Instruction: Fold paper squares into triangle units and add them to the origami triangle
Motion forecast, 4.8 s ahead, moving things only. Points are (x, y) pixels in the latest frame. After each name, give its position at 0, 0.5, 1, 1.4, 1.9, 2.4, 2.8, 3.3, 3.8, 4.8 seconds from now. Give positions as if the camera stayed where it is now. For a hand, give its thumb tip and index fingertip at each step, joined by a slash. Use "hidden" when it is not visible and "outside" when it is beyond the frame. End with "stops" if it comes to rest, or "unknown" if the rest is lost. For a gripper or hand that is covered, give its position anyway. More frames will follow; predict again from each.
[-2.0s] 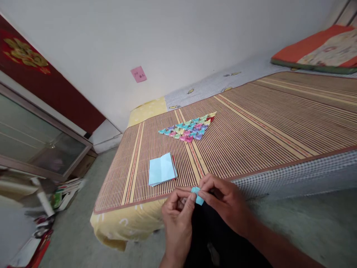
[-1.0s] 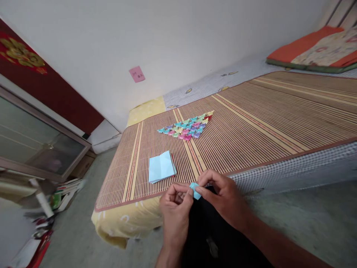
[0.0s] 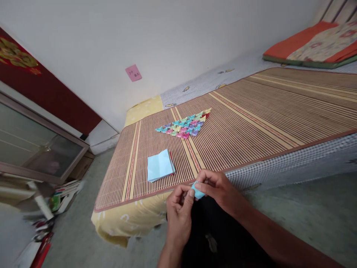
small folded light-blue paper unit: (197, 191) (194, 180) (192, 183) (191, 185) (192, 186) stops
left hand: (194, 187)/(197, 196) (188, 183)/(185, 176) (189, 189)/(189, 184) (185, 189)/(185, 186) (191, 193)/(193, 195) (190, 192)/(190, 196) (188, 186)/(192, 195) (193, 189)/(193, 192) (187, 186)/(190, 199) (190, 192)/(190, 193)
right hand: (194, 184)/(200, 189) (200, 184)/(199, 187) (200, 186)/(195, 192) (196, 189)/(191, 188) (197, 190)/(198, 196) (196, 189)/(200, 196) (197, 188)/(200, 194) (195, 188)/(200, 193) (193, 187)/(199, 194) (199, 190)/(194, 192)

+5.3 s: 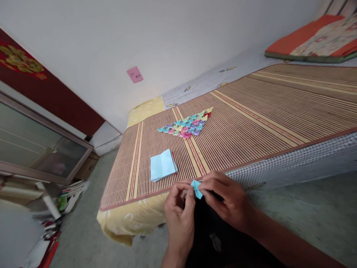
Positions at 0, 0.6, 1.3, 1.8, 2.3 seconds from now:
left hand: (193, 187)/(194, 190) (191, 187)/(189, 186) (197, 187)/(192, 185) (197, 184)/(193, 181) (192, 179)/(194, 183)
right hand: (204, 189)/(198, 194) (210, 186)/(206, 189) (201, 186)/(196, 184) (201, 185)/(198, 188) (199, 188)/(196, 191)

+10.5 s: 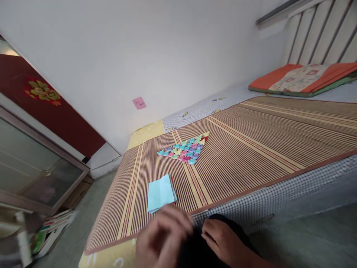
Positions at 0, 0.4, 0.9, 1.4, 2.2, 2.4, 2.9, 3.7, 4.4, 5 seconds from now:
light-blue paper square: (161, 193) (161, 193) (161, 193) (161, 192) (163, 189) (164, 190) (164, 189) (162, 187) (162, 189) (191, 213)
left hand: (169, 206)/(170, 202) (174, 185)/(166, 181) (171, 188)/(164, 185) (166, 186)/(163, 185) (165, 206)/(165, 193) (164, 204)/(164, 193) (168, 204)/(166, 189) (165, 198)/(164, 193) (166, 200)/(164, 193) (169, 214)/(167, 196)
right hand: (206, 232)/(207, 240) (206, 233)/(205, 238) (205, 232)/(205, 239) (205, 232)/(207, 240) (206, 232)/(207, 240) (206, 233)/(208, 241) (206, 232)/(207, 240) (206, 232)/(208, 240) (165, 183)/(167, 186) (196, 185)/(199, 188)

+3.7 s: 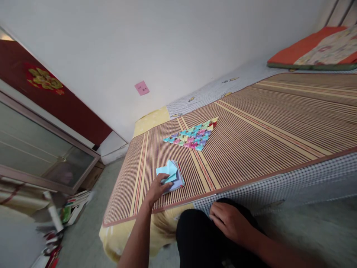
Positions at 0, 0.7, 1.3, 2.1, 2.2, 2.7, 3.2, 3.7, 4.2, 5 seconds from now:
light-blue paper square: (168, 173) (168, 174) (200, 197) (212, 214) (213, 218) (210, 209) (204, 203) (203, 200) (192, 201) (212, 206)
left hand: (171, 183)/(171, 178) (172, 185)/(170, 178) (177, 197)/(174, 181) (184, 210)/(187, 218) (182, 210)/(185, 227) (182, 207)/(184, 215) (176, 206)/(178, 221) (177, 207)/(179, 213) (194, 207)/(190, 208) (184, 207)/(185, 201)
right hand: (212, 214)/(214, 221) (171, 169)/(173, 172) (204, 171)/(207, 173) (228, 197)/(229, 202) (229, 196)/(233, 204) (230, 191)/(240, 203) (228, 188)/(231, 196) (227, 193)/(232, 199) (220, 204)/(227, 211) (217, 208)/(217, 210)

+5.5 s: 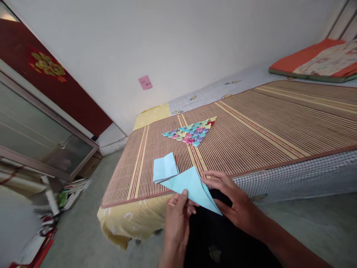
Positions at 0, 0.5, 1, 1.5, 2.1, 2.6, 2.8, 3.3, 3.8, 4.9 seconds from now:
light-blue paper square: (191, 187) (192, 183) (192, 187) (193, 192) (194, 193) (198, 191) (204, 180) (207, 191) (200, 189) (202, 194)
left hand: (190, 189)/(192, 198) (193, 191)/(195, 190) (199, 196)/(193, 187) (204, 194)/(194, 188) (203, 196)/(196, 194) (201, 197)/(199, 196) (190, 192)/(191, 189) (199, 194)/(199, 198) (198, 195)/(192, 192) (205, 196)/(204, 189)
right hand: (213, 196)/(201, 181) (208, 189)/(208, 194) (207, 186)/(212, 194) (208, 187)/(210, 191) (210, 187)/(217, 191) (214, 182)/(214, 186) (221, 173)/(221, 180) (218, 182)/(213, 182) (204, 188)/(207, 196) (211, 187)/(209, 185)

